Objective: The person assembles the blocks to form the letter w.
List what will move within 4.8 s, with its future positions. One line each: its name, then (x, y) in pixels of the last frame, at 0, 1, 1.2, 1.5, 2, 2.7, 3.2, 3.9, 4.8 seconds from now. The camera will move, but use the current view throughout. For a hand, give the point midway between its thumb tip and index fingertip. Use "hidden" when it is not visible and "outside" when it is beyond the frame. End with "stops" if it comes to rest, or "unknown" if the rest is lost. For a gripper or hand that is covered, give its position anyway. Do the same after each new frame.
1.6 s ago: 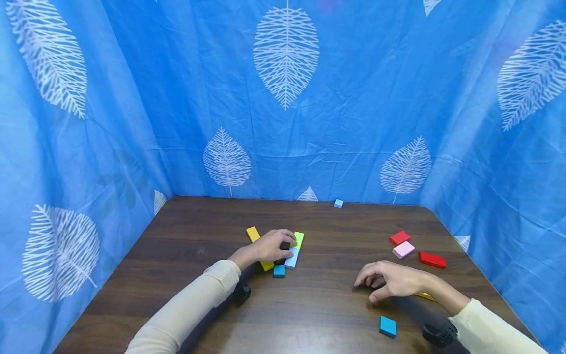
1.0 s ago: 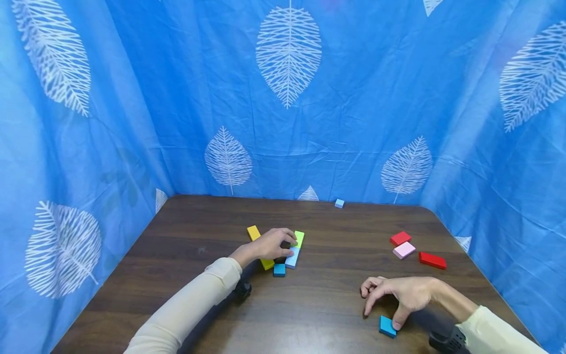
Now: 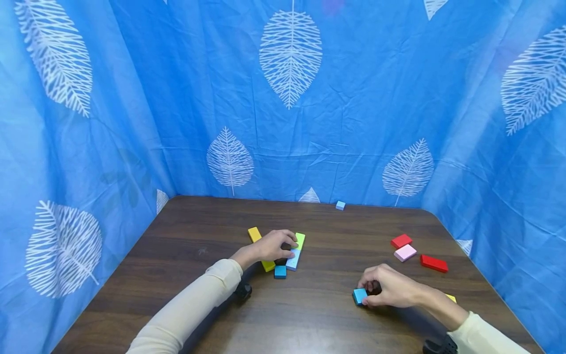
teal square block: (360, 296) (337, 249) (330, 244) (325, 239) (315, 231) (308, 231) stops
right hand: (363, 299) (338, 252) (332, 246) (326, 241) (317, 233) (310, 233) (310, 233) (320, 232) (355, 229)

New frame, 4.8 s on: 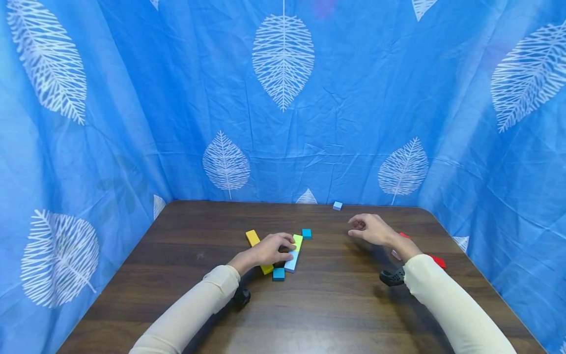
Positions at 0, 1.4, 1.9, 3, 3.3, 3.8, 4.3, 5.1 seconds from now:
red rectangular block: (403, 236) (398, 238) (393, 236) (348, 240) (332, 244) (321, 246) stops
right hand: (352, 228) (398, 237) (395, 237) (348, 241) (332, 245) (322, 246) stops

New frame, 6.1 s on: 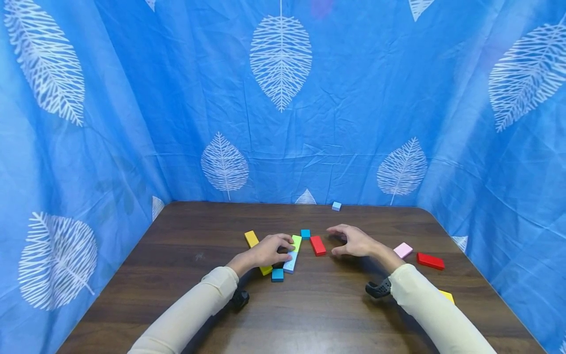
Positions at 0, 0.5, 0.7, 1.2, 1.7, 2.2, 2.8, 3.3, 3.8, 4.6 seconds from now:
right hand: (332, 242) (348, 241) (353, 241) (364, 241) (372, 242) (385, 245) (401, 249) (404, 254) (401, 254) (390, 251)

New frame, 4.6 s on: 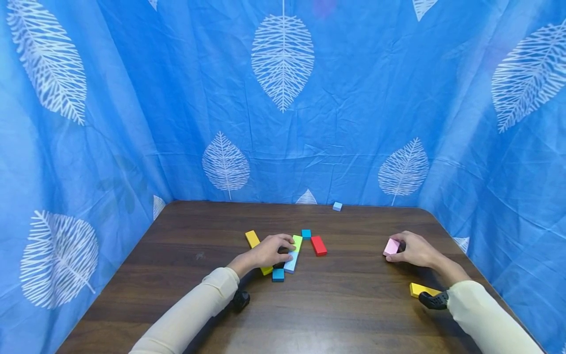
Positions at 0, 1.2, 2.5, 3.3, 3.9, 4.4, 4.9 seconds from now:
pink rectangular block: (392, 247) (368, 246) (345, 252) (334, 263) (332, 269) (331, 268) (328, 265)
right hand: (392, 250) (367, 249) (345, 255) (333, 266) (331, 272) (334, 269) (331, 267)

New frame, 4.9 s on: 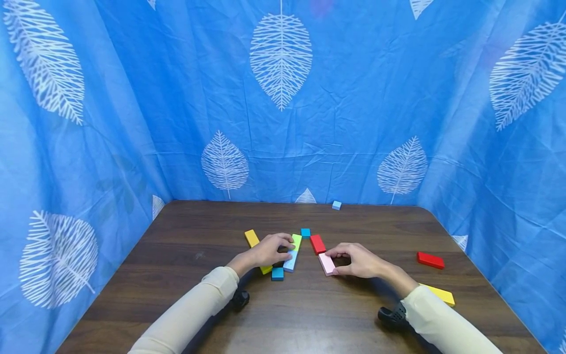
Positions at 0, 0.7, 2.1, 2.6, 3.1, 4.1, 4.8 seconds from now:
right hand: (330, 265) (330, 264) (335, 258) (344, 241) (345, 226) (343, 208) (344, 209)

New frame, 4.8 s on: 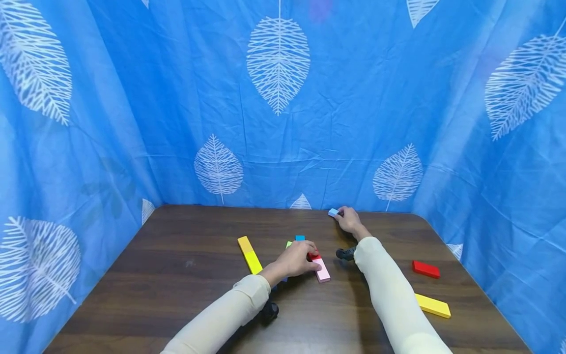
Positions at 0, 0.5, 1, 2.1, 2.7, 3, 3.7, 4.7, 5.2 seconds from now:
light blue square block: (333, 212) (337, 216) (335, 219) (332, 237) (332, 247) (333, 256) (335, 282) stops
right hand: (339, 215) (343, 217) (340, 220) (338, 239) (338, 249) (340, 257) (341, 284) stops

